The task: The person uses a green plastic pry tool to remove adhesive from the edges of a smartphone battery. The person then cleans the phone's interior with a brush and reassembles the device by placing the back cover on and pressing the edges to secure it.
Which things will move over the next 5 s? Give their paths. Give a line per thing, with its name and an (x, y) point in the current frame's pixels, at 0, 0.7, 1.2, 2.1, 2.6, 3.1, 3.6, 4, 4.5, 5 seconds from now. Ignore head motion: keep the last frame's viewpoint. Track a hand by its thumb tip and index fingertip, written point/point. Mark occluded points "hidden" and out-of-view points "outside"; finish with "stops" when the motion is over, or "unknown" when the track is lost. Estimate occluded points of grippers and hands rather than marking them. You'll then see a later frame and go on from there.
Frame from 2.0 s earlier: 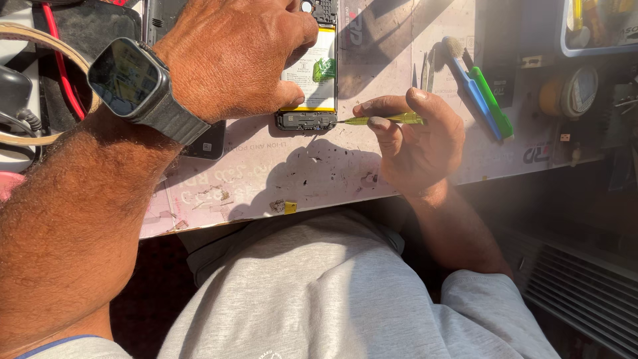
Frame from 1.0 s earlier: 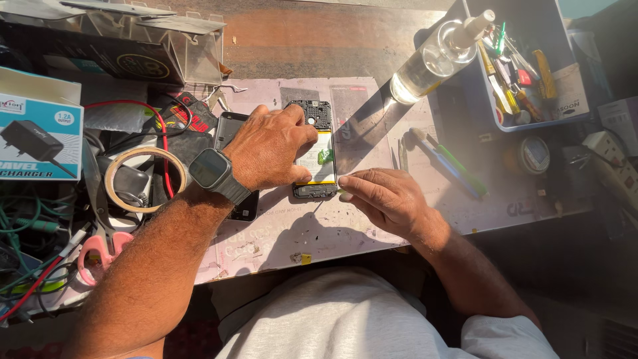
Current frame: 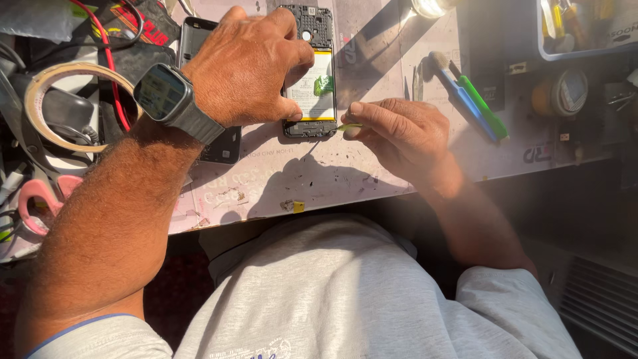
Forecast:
green precision screwdriver: (351, 128) (340, 121) (344, 119) (281, 112) (201, 132) (264, 103) (380, 14) (375, 8) (387, 8) (408, 15)
left hand: (294, 114)/(296, 75) (295, 110)/(296, 63) (296, 109)/(292, 68) (284, 49)/(280, 37) unknown
right hand: (348, 127)/(351, 98) (345, 124)/(348, 97) (345, 124)/(349, 97) (283, 112)/(281, 77) (203, 129)/(180, 101) (266, 97)/(273, 55) outside outside outside (417, 9)/outside

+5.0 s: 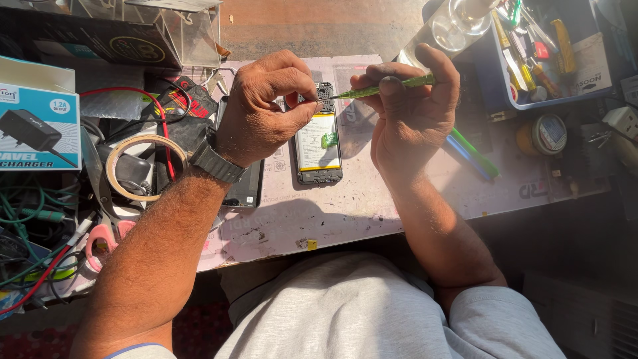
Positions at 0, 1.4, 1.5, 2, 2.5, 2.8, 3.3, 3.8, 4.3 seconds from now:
green precision screwdriver: (383, 89) (377, 100) (377, 100) (371, 103) (370, 127) (343, 164) (330, 168) (325, 166) (313, 177)
left hand: (318, 104)/(312, 104) (316, 111)/(309, 111) (317, 112)/(310, 112) (316, 112)/(307, 111) (299, 138)/(305, 119) (290, 141)/(299, 126) (302, 147)/(298, 118) stops
right hand: (389, 84)/(422, 55) (373, 99)/(410, 70) (371, 98)/(408, 71) (366, 99)/(406, 68) (369, 125)/(400, 98) (342, 161)/(357, 136) (330, 167)/(338, 141) (324, 165)/(331, 141) (310, 182)/(310, 154)

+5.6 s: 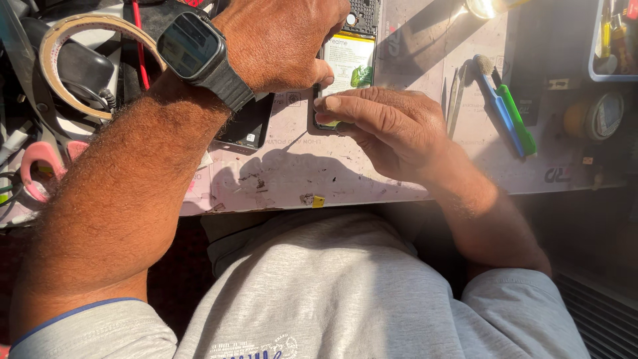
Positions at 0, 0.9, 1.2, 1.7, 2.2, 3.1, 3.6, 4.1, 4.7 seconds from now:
green precision screwdriver: (331, 123) (331, 120) (326, 122) (329, 119) (315, 118) (291, 115) (265, 58) (292, 46) (384, 63)
left hand: (323, 74)/(325, 24) (322, 77)/(325, 17) (325, 74)/(325, 18) (324, 74)/(324, 15) (321, 73)/(325, 11) outside unknown
right hand: (330, 132)/(329, 105) (334, 143)/(330, 108) (326, 136)/(325, 105) (329, 135)/(328, 105) (322, 137)/(318, 109) (310, 115)/(301, 84) (264, 49)/(259, 10) (289, 44)/(288, 4) (379, 63)/(402, 30)

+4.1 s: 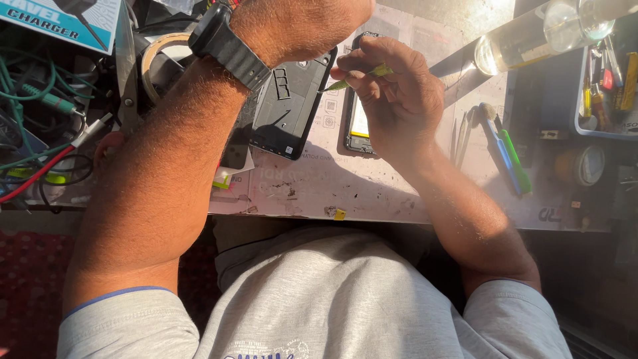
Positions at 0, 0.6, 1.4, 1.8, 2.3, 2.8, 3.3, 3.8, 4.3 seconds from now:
green precision screwdriver: (359, 79) (431, 99) (478, 89) (482, 91) (480, 90) (477, 92) (466, 94) stops
left hand: (346, 4)/(341, 9) (369, 109)/(365, 92) (388, 103)/(386, 91) (393, 106)/(390, 91) stops
right hand: (353, 76)/(366, 46) (423, 99)/(451, 75) (478, 89)/(530, 61) (477, 90)/(535, 62) (477, 89)/(538, 62) (468, 89)/(534, 61) (460, 94)/(520, 66) stops

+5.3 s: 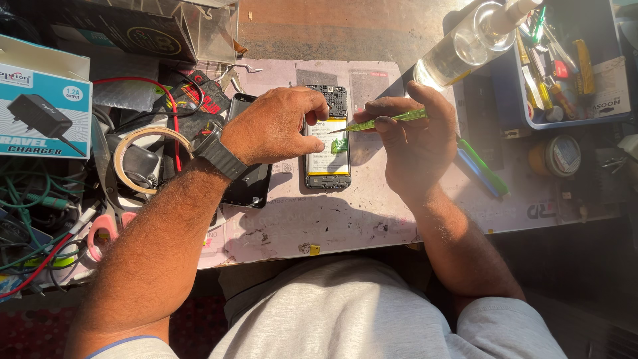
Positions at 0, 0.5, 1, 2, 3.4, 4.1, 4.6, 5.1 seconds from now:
green precision screwdriver: (379, 123) (380, 119) (381, 120) (384, 123) (383, 155) (376, 160) (373, 158) (360, 162)
left hand: (319, 145)/(320, 121) (312, 143)/(317, 114) (310, 144)/(318, 109) (312, 145)/(319, 109) (309, 138)/(309, 105) stops
right hand: (382, 121)/(411, 86) (386, 118)/(415, 84) (386, 117)/(414, 85) (386, 120)/(415, 88) (386, 154)/(405, 130) (377, 159)/(391, 135) (373, 161)/(388, 135) (359, 162)/(370, 141)

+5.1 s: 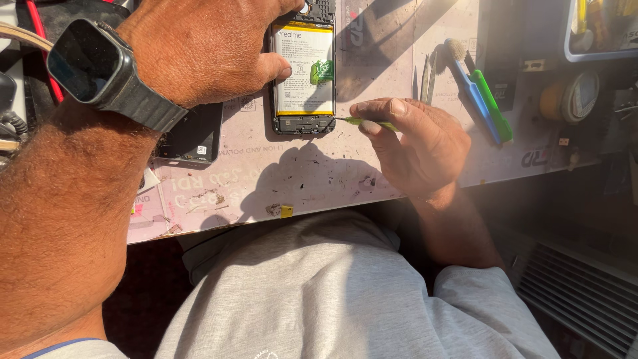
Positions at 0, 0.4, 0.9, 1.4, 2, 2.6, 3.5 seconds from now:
right hand: (364, 119)/(393, 96) (381, 115)/(378, 86) (373, 111)/(386, 88) (365, 118)/(380, 94) (368, 113)/(384, 91) (364, 119)/(377, 98) (351, 122)/(370, 102)

